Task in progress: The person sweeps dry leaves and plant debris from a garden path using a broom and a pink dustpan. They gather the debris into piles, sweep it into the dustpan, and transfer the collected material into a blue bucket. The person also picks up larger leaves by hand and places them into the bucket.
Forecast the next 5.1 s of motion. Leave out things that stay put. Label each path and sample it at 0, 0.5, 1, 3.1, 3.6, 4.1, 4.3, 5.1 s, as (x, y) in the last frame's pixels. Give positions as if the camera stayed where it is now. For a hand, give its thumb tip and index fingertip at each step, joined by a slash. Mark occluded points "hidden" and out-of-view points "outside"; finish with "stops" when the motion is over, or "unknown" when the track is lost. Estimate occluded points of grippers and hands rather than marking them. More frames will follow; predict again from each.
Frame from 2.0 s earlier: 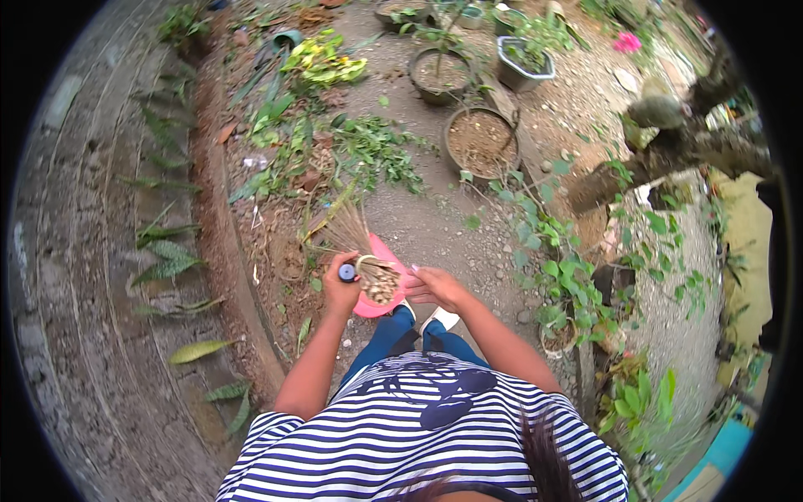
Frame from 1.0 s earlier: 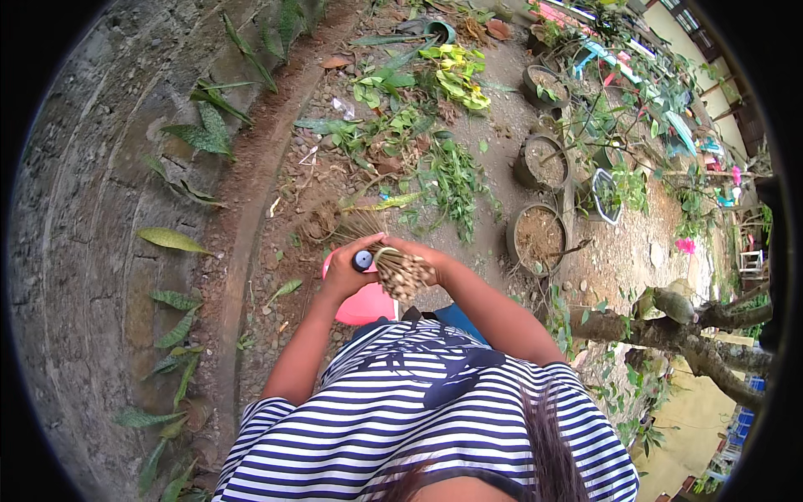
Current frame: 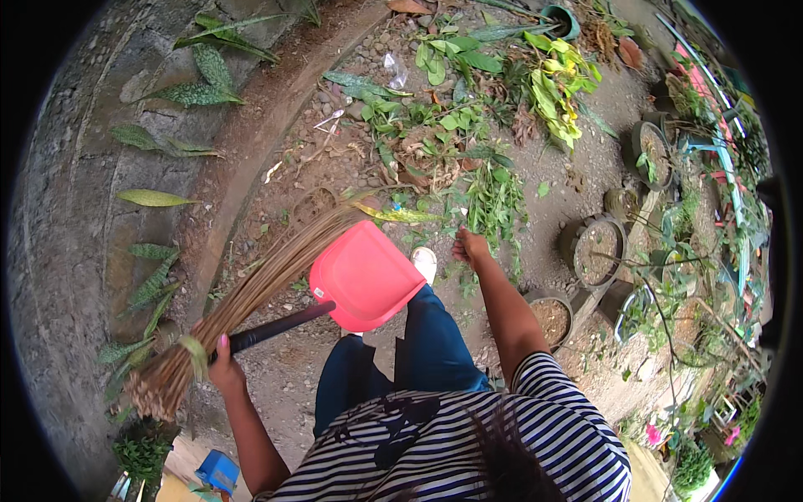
stick broom: (232, 314) (277, 311) (292, 308) hidden hidden (296, 332) (285, 355) outside
pink dustpan with black handle: (364, 276) (369, 268) (366, 263) hidden hidden (365, 281) (345, 295) (263, 465)
uprooted snake plant root clump: (427, 159) (427, 159) (427, 159) (432, 169) (431, 170) (445, 196) (447, 206) (337, 249)
green snake plant shoot with rhizome: (483, 156) (483, 156) (483, 156) (476, 160) (474, 165) (465, 213) (467, 226) (374, 271)
left hand: (220, 338)/(199, 326) (215, 425)/(208, 415) (239, 402)/(201, 415) unknown
right hand: (458, 228)/(453, 235) (432, 181)/(445, 194) (444, 186)/(448, 190) (436, 178)/(442, 160) (431, 180)/(439, 164) (448, 210)/(450, 212) (448, 224)/(450, 226) (340, 283)/(344, 284)

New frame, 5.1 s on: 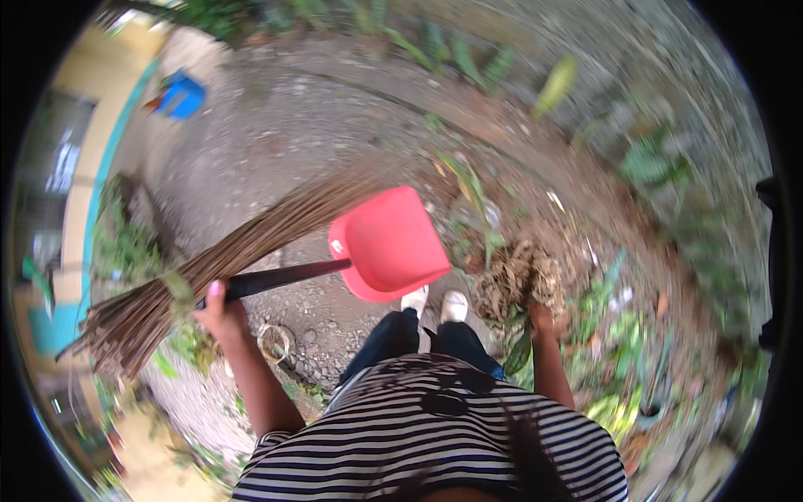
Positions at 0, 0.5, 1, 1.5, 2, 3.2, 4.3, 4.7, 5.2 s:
stick broom: (213, 264) (162, 315) (164, 295) (177, 321) (187, 286) (221, 282) (219, 275) (212, 274) (158, 268)
pink dustpan with black handle: (389, 245) (249, 252) (206, 248) (222, 289) (246, 254) (298, 255) (293, 250) (285, 242) (241, 211)
uprooted snake plant root clump: (517, 279) (445, 205) (359, 210) (359, 210) (359, 210) (369, 204) (380, 205) (386, 204) (367, 179)
green snake plant shoot with rhizome: (527, 326) (459, 225) (282, 64) (347, 166) (421, 205) (412, 220) (423, 207) (433, 201) (424, 186)
left hand: (211, 284)/(196, 273) (163, 312)/(154, 316) (174, 283)/(162, 290) (181, 311)/(172, 317) (193, 277)/(181, 285) (153, 298)/(148, 302) (153, 296)/(147, 300) (156, 310)/(164, 308) (142, 280)/(150, 287)
right hand: (529, 305)/(525, 306) (452, 179)/(456, 177) (274, 45)/(275, 50) (322, 152)/(333, 148) (399, 190)/(415, 184) (382, 228)/(391, 209) (395, 220)/(414, 199) (401, 207)/(419, 192) (389, 180)/(402, 169)

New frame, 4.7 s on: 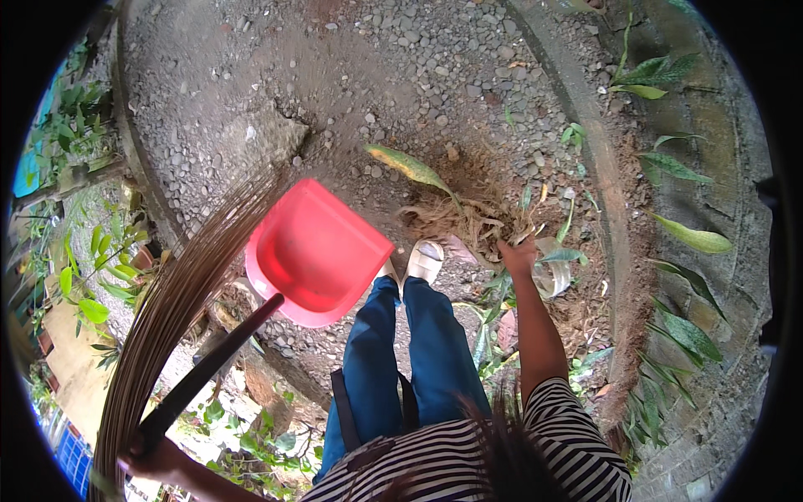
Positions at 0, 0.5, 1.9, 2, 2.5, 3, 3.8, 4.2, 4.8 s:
stick broom: (169, 307) (82, 394) hidden hidden hidden hidden hidden hidden hidden
pink dustpan with black handle: (316, 252) (259, 289) hidden hidden hidden hidden hidden hidden hidden
uprooted snake plant root clump: (483, 223) (509, 220) outside hidden hidden hidden hidden hidden hidden
green snake plant shoot with rhizome: (533, 251) (562, 279) hidden hidden hidden hidden hidden hidden hidden
left hand: (116, 452)/(123, 442) (75, 432)/(93, 439) unknown
right hand: (498, 241)/(527, 229) (540, 253)/(556, 237) unknown

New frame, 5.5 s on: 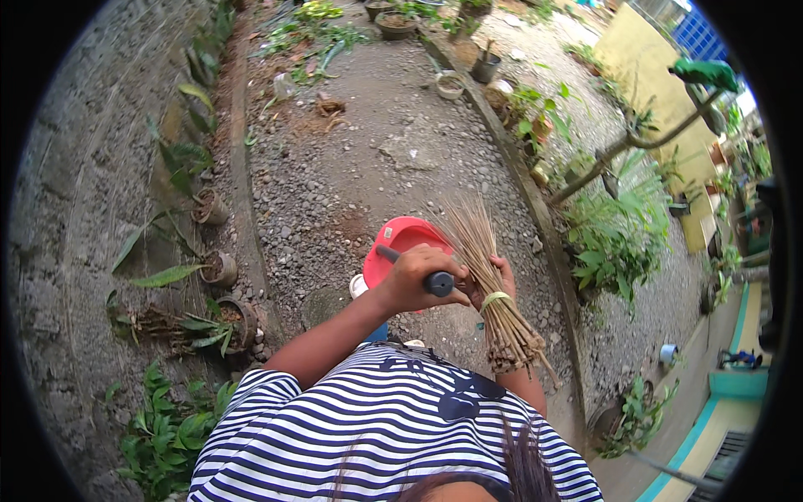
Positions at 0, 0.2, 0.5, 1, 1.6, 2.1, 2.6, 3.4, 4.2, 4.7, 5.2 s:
stick broom: (492, 289) (457, 258) (453, 198) (430, 140) (399, 89) (386, 74) (367, 51) (364, 50) (373, 57) (386, 66) (383, 79)
pink dustpan with black handle: (404, 251) (349, 238) (304, 214) (286, 152) (295, 101) (286, 93) (278, 92) (281, 88) (271, 95) (263, 88) (263, 86)
left hand: (460, 298)/(456, 275) (396, 238)/(375, 224) (298, 172)/(280, 182) (246, 129)/(241, 143) (247, 100)/(244, 109) (264, 95)/(258, 102) (265, 94)/(261, 101) (268, 93)/(264, 99) (254, 104)/(250, 108) (246, 96)/(243, 103) (246, 90)/(241, 98)
right hand: (490, 256)/(469, 253) (458, 233)/(438, 234) (446, 181)/(442, 189) (456, 168)/(451, 149) (425, 98)/(424, 89) (403, 80)/(403, 75) (388, 52)/(388, 47) (381, 51)/(377, 49) (390, 56)/(389, 53) (403, 64)/(402, 62) (404, 80)/(407, 81)

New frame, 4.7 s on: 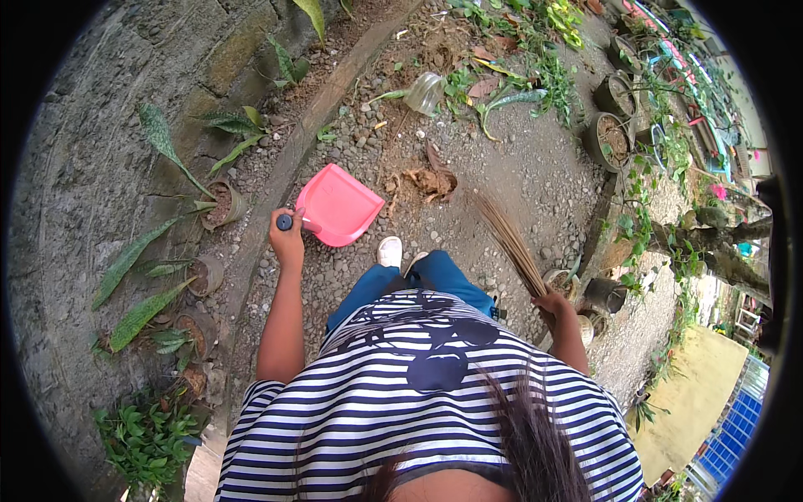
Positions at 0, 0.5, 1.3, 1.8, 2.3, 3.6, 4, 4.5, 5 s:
stick broom: (523, 264) (503, 271) (536, 239) (482, 244) (456, 258) (456, 339) (489, 311) (476, 292) (457, 243)
pink dustpan with black handle: (338, 206) (345, 192) (354, 200) (348, 201) (347, 206) (345, 246) (323, 255) (313, 261) (303, 251)
large dry brown leaf: (434, 157) (434, 157) (434, 157) (395, 182) (346, 210) (338, 208) (324, 220) (324, 228) (319, 218)
left hand: (300, 210)/(289, 216) (311, 184)/(298, 190) (314, 201)/(301, 203) (326, 191)/(314, 194) (323, 190)/(311, 192) (257, 244)/(253, 247) (255, 253)/(250, 258) (255, 266)/(251, 271) (263, 260)/(257, 265)
right hand: (530, 299)/(539, 279) (507, 316)/(514, 303) (531, 275)/(544, 255) (508, 299)/(516, 270) (496, 322)/(501, 288) (451, 390)/(460, 371) (473, 350)/(488, 332) (460, 334)/(477, 314) (453, 289)/(469, 266)

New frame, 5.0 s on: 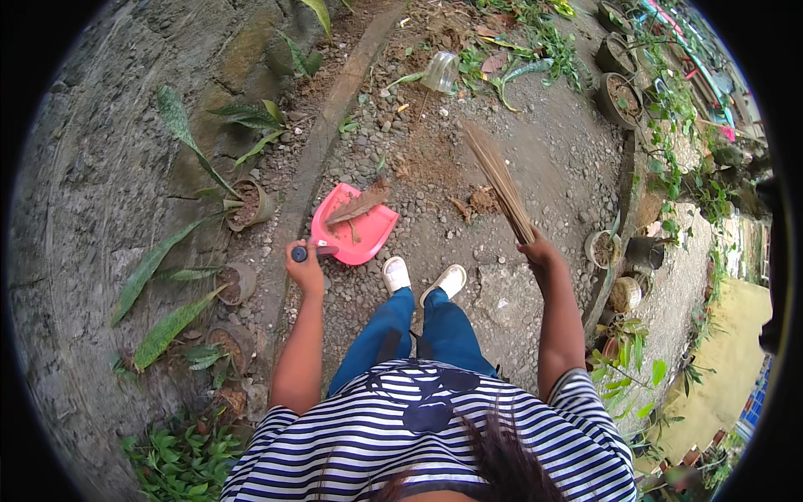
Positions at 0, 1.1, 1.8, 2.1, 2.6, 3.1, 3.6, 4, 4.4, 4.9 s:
stick broom: (511, 203) (463, 198) (534, 288) (484, 290) (462, 267) (503, 258) (564, 251) (507, 208) (526, 210) (598, 184)
pink dustpan with black handle: (354, 225) (323, 231) (329, 232) (338, 232) (342, 235) (350, 227) (372, 209) (391, 198) (416, 177) (449, 126)
large dry brown leaf: (358, 205) (311, 228) (313, 232) (321, 230) (323, 230) (335, 223) (352, 206) (367, 196) (388, 179) (413, 131)
left hand: (310, 239)/(303, 246) (306, 237)/(294, 246) (297, 255)/(289, 261) (302, 247)/(295, 253) (306, 231)/(299, 239) (290, 225)/(290, 238) (305, 215)/(303, 226) (322, 198)/(320, 211) (346, 176)/(344, 188) (375, 123)/(372, 135)
right hand: (515, 250)/(525, 226) (497, 245)/(495, 212) (545, 352)/(557, 325) (495, 340)/(508, 315) (482, 334)/(494, 308) (517, 324)/(528, 297) (554, 297)/(570, 278) (527, 265)/(534, 241) (537, 251)/(541, 237) (594, 240)/(596, 232)

